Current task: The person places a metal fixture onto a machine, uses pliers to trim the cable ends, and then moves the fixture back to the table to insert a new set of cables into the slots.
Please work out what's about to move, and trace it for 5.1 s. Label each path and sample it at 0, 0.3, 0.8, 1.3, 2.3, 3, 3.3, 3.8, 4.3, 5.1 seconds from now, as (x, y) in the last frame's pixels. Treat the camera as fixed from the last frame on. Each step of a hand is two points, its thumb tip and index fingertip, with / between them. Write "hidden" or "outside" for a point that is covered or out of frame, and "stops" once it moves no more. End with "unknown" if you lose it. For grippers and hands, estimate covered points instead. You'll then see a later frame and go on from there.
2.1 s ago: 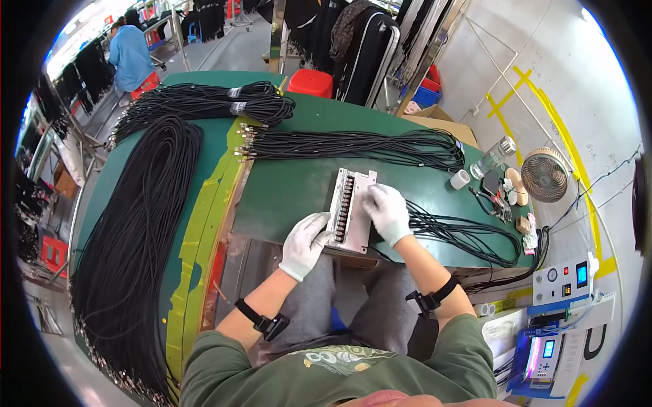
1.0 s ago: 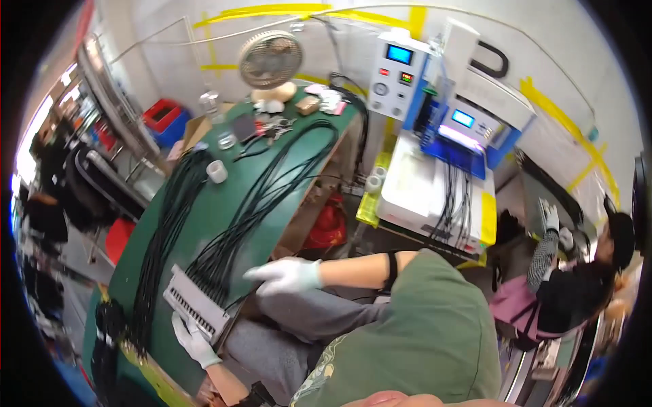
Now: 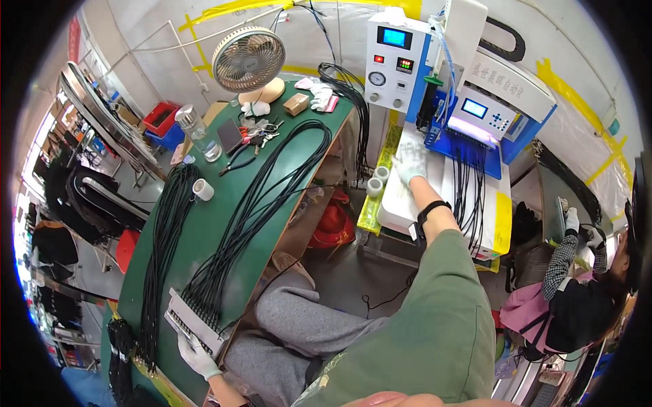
metal cable fixture: (195, 323) (195, 323) (190, 322) (183, 304) hidden (189, 323) (191, 322) (191, 320) (193, 329) (193, 329)
metal cable fixture: (469, 137) (469, 137) (469, 137) (469, 137) (469, 137) (469, 137) (463, 191) (460, 193) (458, 204) (330, 306)
bunch of black cables: (469, 193) (469, 193) (469, 193) (469, 193) (469, 193) (469, 193) (454, 237) (448, 250) (457, 247) (355, 317)
left hand: (191, 336)/(180, 332) (191, 336)/(180, 331) (193, 332)/(180, 330) (188, 331)/(178, 330) (184, 321)/(175, 316) (187, 334)/(179, 333) (188, 333)/(178, 329) (189, 333)/(179, 328) (211, 323)/(190, 309) (307, 333)/(301, 314)
right hand: (390, 159)/(402, 145) (375, 186)/(382, 168) (378, 214)/(390, 185) (377, 212)/(390, 184) (380, 209)/(388, 185) (480, 168)/(485, 162) (487, 185)/(500, 176) (482, 189)/(490, 199) (486, 192)/(486, 193) (467, 205)/(483, 193)

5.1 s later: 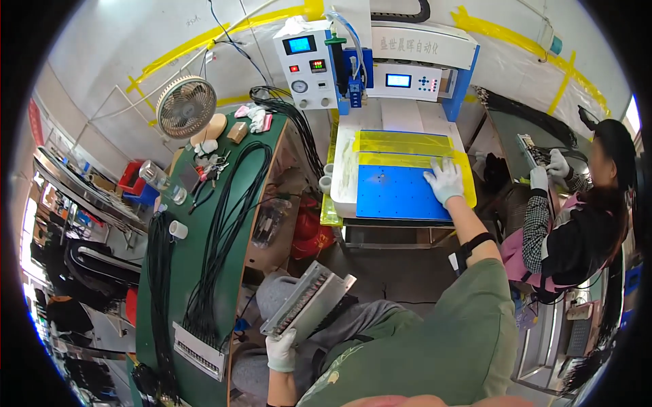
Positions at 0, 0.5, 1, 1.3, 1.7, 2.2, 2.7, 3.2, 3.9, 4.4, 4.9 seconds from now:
metal cable fixture: (309, 301) (307, 306) (306, 302) (307, 299) (303, 301) (294, 304) (317, 297) (319, 293) stops
bunch of black cables: (341, 308) (355, 296) (346, 303) (349, 303) (352, 314) (342, 319) (361, 298) (355, 300) stops
black-handled pliers: (201, 196) (201, 196) (201, 196) (201, 196) (201, 196) (184, 207) (419, 182) (437, 167) (444, 176) (453, 170) (446, 170)
left hand: (296, 332)/(288, 315) (295, 335)/(286, 318) (299, 327)/(293, 313) (307, 323)/(304, 310) (311, 327)/(306, 314) (306, 335)/(302, 319) (311, 324)/(305, 307) stops
right hand: (422, 174)/(437, 158) (404, 181)/(418, 162) (402, 177)/(416, 160) (401, 163)/(401, 157) (246, 188)/(242, 179) (197, 208)/(193, 205) (425, 185)/(424, 174) (438, 180)/(438, 167) (447, 194)/(448, 169) (458, 184)/(455, 167) (454, 180)/(447, 166)

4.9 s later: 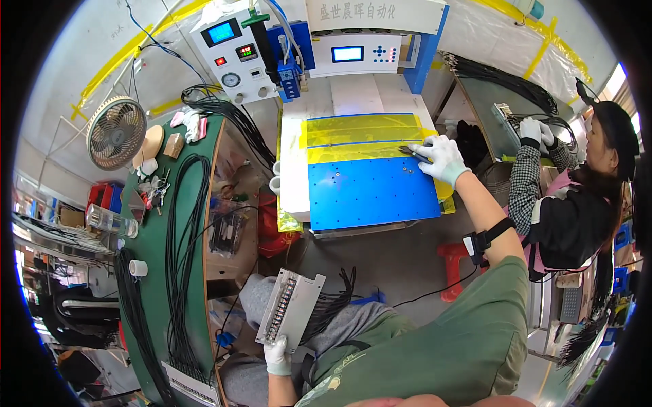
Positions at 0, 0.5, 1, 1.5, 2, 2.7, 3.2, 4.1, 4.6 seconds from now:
black-handled pliers: (413, 153) (408, 156) (400, 153) (393, 173) (394, 154) (380, 157) (371, 154) (350, 157) (343, 187)
right hand: (423, 163)/(413, 147) (417, 167)/(405, 153) (410, 162)/(398, 146) (403, 179)/(389, 167) (404, 160)/(391, 146) (390, 163)/(377, 150) (384, 161)/(370, 147) (363, 162)/(349, 149) (362, 186)/(344, 180)

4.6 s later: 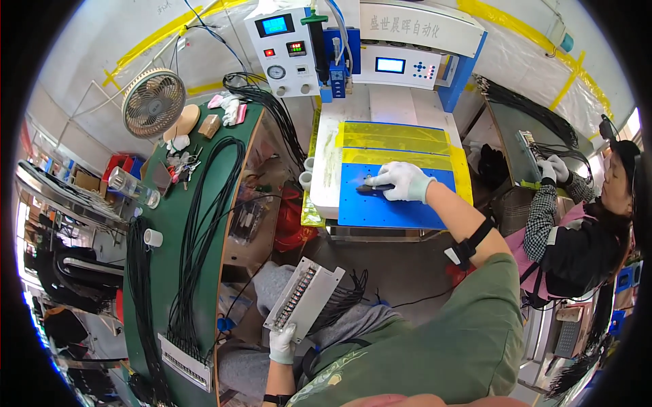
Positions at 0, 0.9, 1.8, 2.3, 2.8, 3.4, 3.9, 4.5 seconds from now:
metal cable fixture: (185, 362) (185, 362) (185, 362) (191, 351) (163, 280) (463, 116) (407, 151) (406, 159)
metal cable fixture: (304, 298) (306, 297) (259, 337) (222, 349) (227, 345) (189, 322) stops
bunch of black cables: (200, 236) (200, 236) (200, 236) (203, 273) (258, 220) (446, 198) (421, 196) (417, 213)
bunch of black cables: (344, 300) (340, 304) (309, 332) (265, 336) (265, 340) (248, 312) (248, 311) (256, 306)
black-handled pliers: (373, 188) (369, 214) (180, 214) stops
left hand: (296, 326)/(286, 307) (298, 326)/(291, 308) (274, 353)/(269, 341) (233, 362)/(226, 351) (228, 364)/(220, 352) (182, 343)/(179, 330) stops
right hand: (389, 191)/(372, 183) (381, 208)/(367, 199) (164, 295)/(153, 292) (173, 336)/(172, 321) (166, 225)/(161, 206) (486, 123)/(471, 124) (432, 141)/(435, 149) (429, 151)/(446, 156)

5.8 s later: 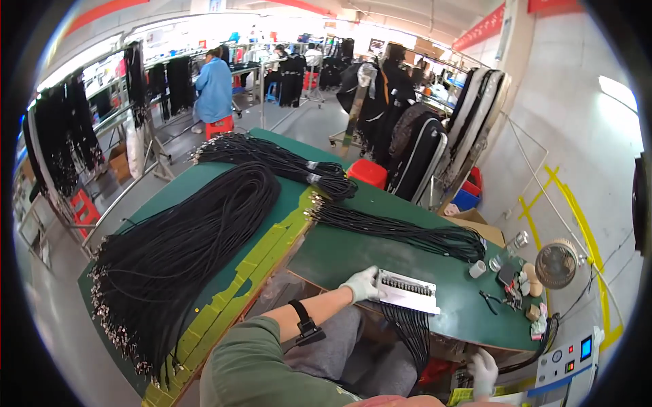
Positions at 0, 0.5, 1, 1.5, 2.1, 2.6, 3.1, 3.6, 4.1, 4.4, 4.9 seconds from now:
metal cable fixture: (407, 292) (418, 299) (405, 298) (410, 302) (409, 303) (408, 306) (408, 306) (408, 306) (405, 303) (390, 273) (384, 273)
bunch of black cables: (412, 334) (412, 334) (409, 335) (402, 330) (409, 323) (448, 354) (409, 320) (412, 228) (394, 227) stops
left hand: (386, 295)/(382, 279) (390, 308)/(386, 279) (364, 264)/(362, 242) (368, 304)/(374, 273) (370, 304)/(377, 277) (405, 347)/(421, 323) (415, 266)/(415, 287) (336, 203)/(343, 215) (338, 276)/(334, 269) (323, 303)/(319, 297) (259, 197)/(246, 198)
right hand: (480, 359)/(480, 355) (445, 305)/(449, 314) (436, 341)/(431, 333) (403, 336)/(393, 322) (411, 322)/(399, 325) (431, 364)/(423, 362) (421, 363)/(426, 355) (473, 244)/(473, 225) (393, 318)/(397, 287) (392, 295)/(400, 270) (394, 287)/(403, 269)

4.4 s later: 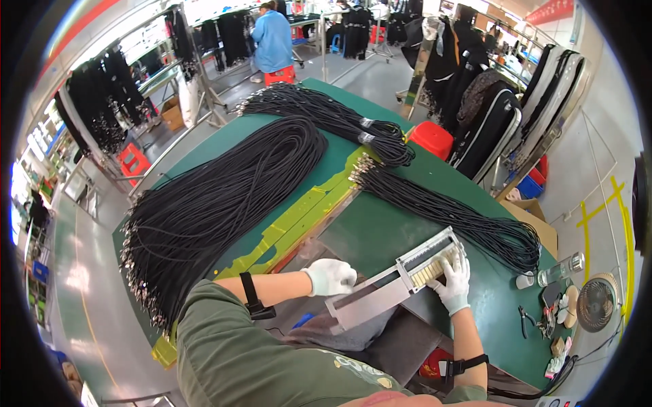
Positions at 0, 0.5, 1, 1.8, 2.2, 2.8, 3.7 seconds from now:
bunch of black cables: hidden hidden hidden hidden (255, 164) (247, 162) (271, 208)
left hand: (349, 283)/(347, 275) (297, 156)/(283, 156) (298, 126)/(299, 129) (287, 126)/(293, 129) (306, 143)/(296, 140) (258, 113)/(264, 114) (273, 259)/(270, 244)
right hand: (426, 285)/(442, 260) (431, 276)/(445, 258) (436, 276)/(446, 259) (437, 275)/(445, 259) (438, 275)/(445, 259) (439, 273)/(445, 258) (323, 221)/(310, 223)

